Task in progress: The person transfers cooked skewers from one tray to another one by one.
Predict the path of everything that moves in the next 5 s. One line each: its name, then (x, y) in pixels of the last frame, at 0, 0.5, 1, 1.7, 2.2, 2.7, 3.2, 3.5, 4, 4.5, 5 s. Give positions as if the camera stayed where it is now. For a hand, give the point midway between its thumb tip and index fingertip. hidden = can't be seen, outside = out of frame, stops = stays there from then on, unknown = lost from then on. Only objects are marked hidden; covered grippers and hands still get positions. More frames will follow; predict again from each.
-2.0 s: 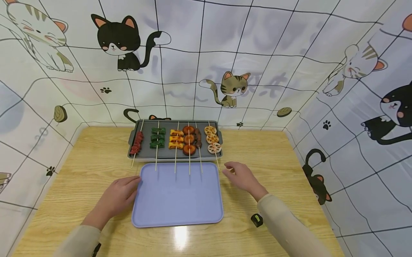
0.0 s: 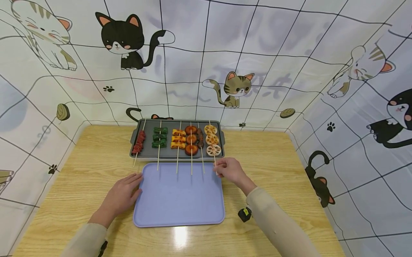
lotus root skewer: (212, 142) (216, 147) (218, 161) (220, 175) (218, 184) (218, 190) stops
right hand: (217, 168) (220, 178) (222, 194) (226, 210) (228, 220) (229, 227) (223, 225) (221, 223) (220, 220) (219, 219) (226, 207)

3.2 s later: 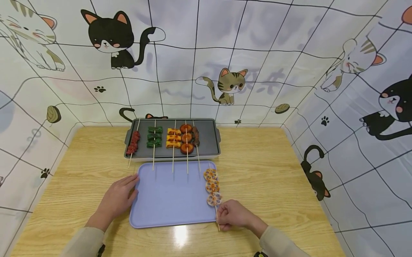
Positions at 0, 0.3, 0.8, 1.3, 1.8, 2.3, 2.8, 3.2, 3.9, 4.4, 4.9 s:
right hand: (221, 223) (218, 220) (217, 218) (216, 217) (223, 205) (215, 184) (206, 167) (202, 164) stops

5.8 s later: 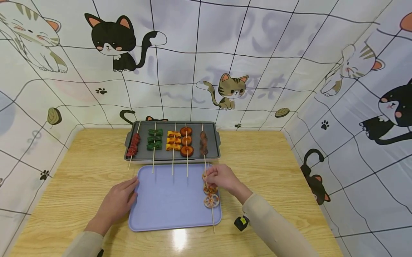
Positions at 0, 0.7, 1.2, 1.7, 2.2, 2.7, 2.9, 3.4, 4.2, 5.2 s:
dark brown meat skewer: (204, 146) (206, 166) (201, 179) (198, 186) stops
right hand: (208, 180) (211, 205) (209, 220) (205, 228) (205, 230) (201, 225) (201, 221) (202, 222) (206, 215) (199, 182)

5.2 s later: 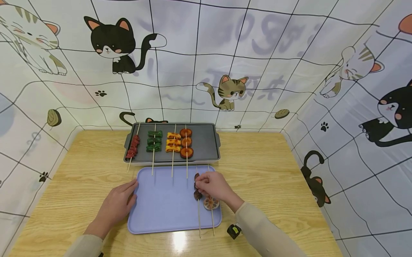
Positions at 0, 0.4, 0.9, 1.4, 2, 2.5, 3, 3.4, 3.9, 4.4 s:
orange-brown mushroom skewer: (186, 144) (186, 144) (186, 144) (186, 144) (186, 144) (187, 143) (186, 142) (188, 141) (190, 146) (191, 159)
right hand: (199, 184) (192, 175) (190, 169) (188, 167) (188, 166) (189, 165) (189, 165) (190, 166) (192, 177) (193, 193)

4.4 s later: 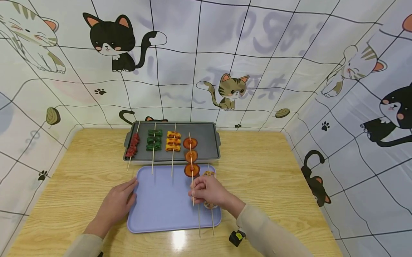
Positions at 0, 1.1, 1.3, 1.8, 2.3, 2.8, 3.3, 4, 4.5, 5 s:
orange-brown mushroom skewer: (191, 158) (187, 186) stops
right hand: (193, 192) (191, 225) (191, 227) (189, 227) (188, 225) (187, 224) (188, 221) (196, 212) (219, 185) (224, 194)

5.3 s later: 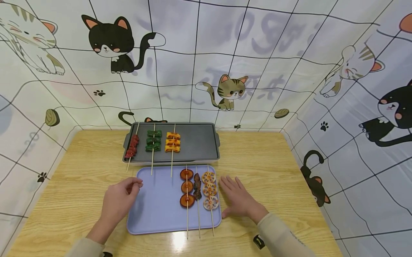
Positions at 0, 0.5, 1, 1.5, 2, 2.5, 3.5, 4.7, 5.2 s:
yellow food skewer: (173, 143) (173, 143) (173, 143) (173, 143) (173, 144) (173, 144) (178, 140) (173, 167) (171, 183)
left hand: (142, 184) (166, 188) (172, 179) (175, 174) (177, 170) (179, 169) (181, 167) (172, 199) (161, 217)

